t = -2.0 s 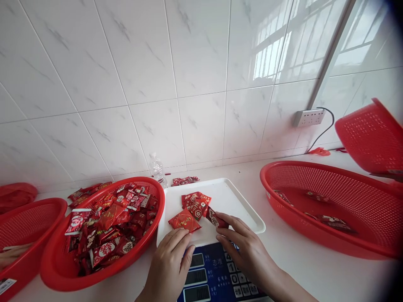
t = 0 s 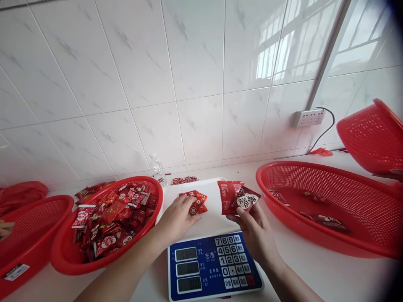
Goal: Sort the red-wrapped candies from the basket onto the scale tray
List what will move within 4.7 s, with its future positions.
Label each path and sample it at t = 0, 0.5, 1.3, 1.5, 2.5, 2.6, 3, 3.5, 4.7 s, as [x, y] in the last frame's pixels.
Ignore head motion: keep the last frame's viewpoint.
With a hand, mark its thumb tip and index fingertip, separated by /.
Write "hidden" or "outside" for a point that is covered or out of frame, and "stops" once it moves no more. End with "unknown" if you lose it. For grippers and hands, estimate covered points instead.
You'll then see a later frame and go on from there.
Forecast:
bunch of red candy packets: [234, 198] [224, 204] [233, 199] [232, 201] [215, 210] [214, 210] [218, 211] [215, 210] [15, 197]
left hand: [199, 215]/[200, 200] [201, 203]/[203, 197] [204, 197]/[197, 186] [216, 211]/[211, 195] [212, 201]/[214, 197] [210, 199]/[210, 194] [211, 186]/[221, 195] [220, 190]/[217, 197] [46, 192]/[36, 191]
right hand: [239, 205]/[236, 197] [230, 210]/[226, 203] [239, 207]/[235, 198] [238, 209]/[234, 200] [226, 214]/[221, 209] [227, 213]/[222, 207] [228, 214]/[217, 203] [227, 220]/[226, 206] [221, 229]/[217, 215]

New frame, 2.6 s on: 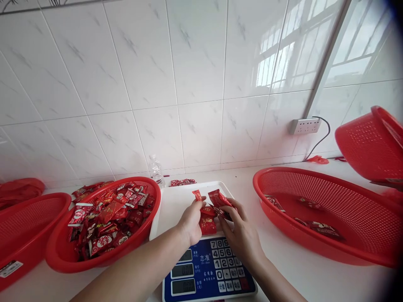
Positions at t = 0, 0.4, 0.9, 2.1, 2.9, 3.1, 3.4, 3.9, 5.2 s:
bunch of red candy packets: [211, 212] [214, 213] [211, 212] [16, 191] hidden hidden hidden hidden hidden
dark red packets with white labels: hidden hidden hidden hidden hidden hidden hidden [169, 197] [192, 214]
left hand: [207, 201]/[208, 197] [208, 189]/[218, 198] [217, 192]/[214, 199] [47, 188]/[36, 186] [143, 224]/[141, 219] [144, 223]/[146, 224] [141, 229]/[141, 230] [175, 197]/[176, 195] [153, 221]/[155, 203]
right hand: [223, 215]/[218, 210] [224, 216]/[214, 206] [223, 222]/[222, 208] [216, 230]/[213, 217] [213, 230]/[206, 223] stops

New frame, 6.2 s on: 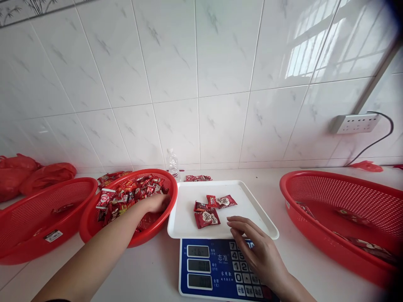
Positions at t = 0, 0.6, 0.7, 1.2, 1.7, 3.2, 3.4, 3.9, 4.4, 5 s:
dark red packets with white labels: [211, 211] [211, 211] [211, 211] [211, 211] [211, 211] [211, 211] [211, 211] [211, 211] [202, 217] [207, 219]
handful of small red candies: hidden [190, 198] [189, 204] [207, 201] hidden [200, 200] stops
left hand: [167, 207]/[170, 205] [187, 196]/[189, 187] [193, 201]/[194, 188] [210, 193]/[209, 185] [231, 218]/[232, 209] [191, 212]/[194, 206] [207, 229]/[206, 214] [192, 226]/[199, 222] [189, 224]/[196, 224] [191, 225]/[197, 226]
right hand: [235, 231]/[227, 227] [236, 230]/[227, 226] [236, 230]/[227, 227] [236, 230]/[227, 227] [236, 230]/[227, 228] [233, 231]/[225, 227] [232, 231]/[223, 228] [225, 225]/[221, 210] [221, 227]/[215, 213] [217, 225]/[211, 211]

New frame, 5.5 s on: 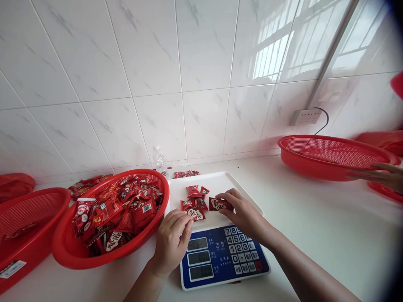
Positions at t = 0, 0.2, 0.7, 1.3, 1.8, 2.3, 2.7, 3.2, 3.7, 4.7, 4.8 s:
dark red packets with white labels: [210, 208] [208, 208] [196, 213] [206, 195] [265, 170] [319, 206] stops
handful of small red candies: [194, 195] [194, 195] [194, 195] [194, 195] [194, 195] [194, 195] [191, 205] [222, 184] hidden hidden hidden
left hand: [189, 222]/[194, 221] [189, 222]/[194, 222] [189, 221]/[195, 220] [188, 221]/[194, 221] [189, 222]/[195, 221] [188, 221]/[194, 219] [187, 223]/[193, 213] [188, 222]/[194, 219] [188, 223]/[194, 221] [145, 223]/[144, 218] [147, 218]/[144, 214]
right hand: [222, 208]/[215, 200] [217, 202]/[211, 197] [193, 222]/[188, 209] [203, 200]/[199, 192] [262, 175]/[263, 169] [241, 186]/[239, 174] [186, 212]/[178, 201] [214, 186]/[214, 186] unknown

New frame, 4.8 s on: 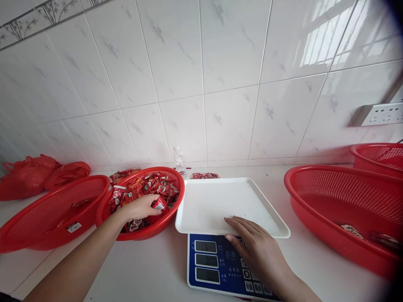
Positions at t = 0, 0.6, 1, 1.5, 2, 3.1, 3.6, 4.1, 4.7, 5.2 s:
red packet with yellow lettering: [157, 206] [211, 209] stops
orange-red square packet: hidden hidden [135, 190] [172, 185] [221, 180] hidden hidden hidden hidden hidden
red packet with white emblem: hidden hidden hidden hidden hidden hidden hidden [157, 191] [195, 214] [198, 215]
red packet with white emblem: hidden hidden hidden hidden hidden hidden hidden [161, 177] [194, 191] [198, 191]
left hand: [162, 211]/[161, 206] [153, 198]/[153, 185] [134, 190]/[136, 183] [167, 183]/[167, 174] [212, 192]/[211, 179] [173, 191]/[173, 192] [173, 203]/[178, 199] [168, 184]/[167, 180] [199, 194]/[199, 178] [187, 180]/[190, 176]

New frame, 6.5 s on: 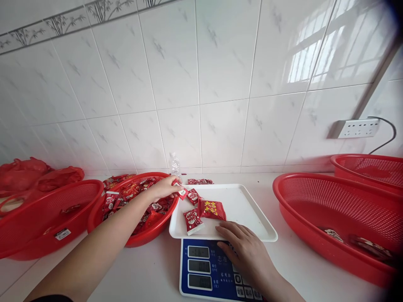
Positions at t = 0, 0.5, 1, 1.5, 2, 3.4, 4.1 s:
red packet with white emblem: [192, 220] [199, 225] [199, 224] [199, 224] [199, 224] [199, 224] [207, 211]
red packet with white emblem: [193, 196] [203, 199] [199, 195] [199, 195] [199, 195] [199, 195] [207, 199]
small red candy: [180, 190] [185, 197] [191, 205] hidden hidden hidden hidden
left hand: [182, 188]/[182, 185] [209, 202]/[209, 193] [190, 207]/[197, 206] [166, 206]/[166, 206] [178, 205]/[175, 207] [200, 216]/[202, 190] [220, 219]/[215, 201]

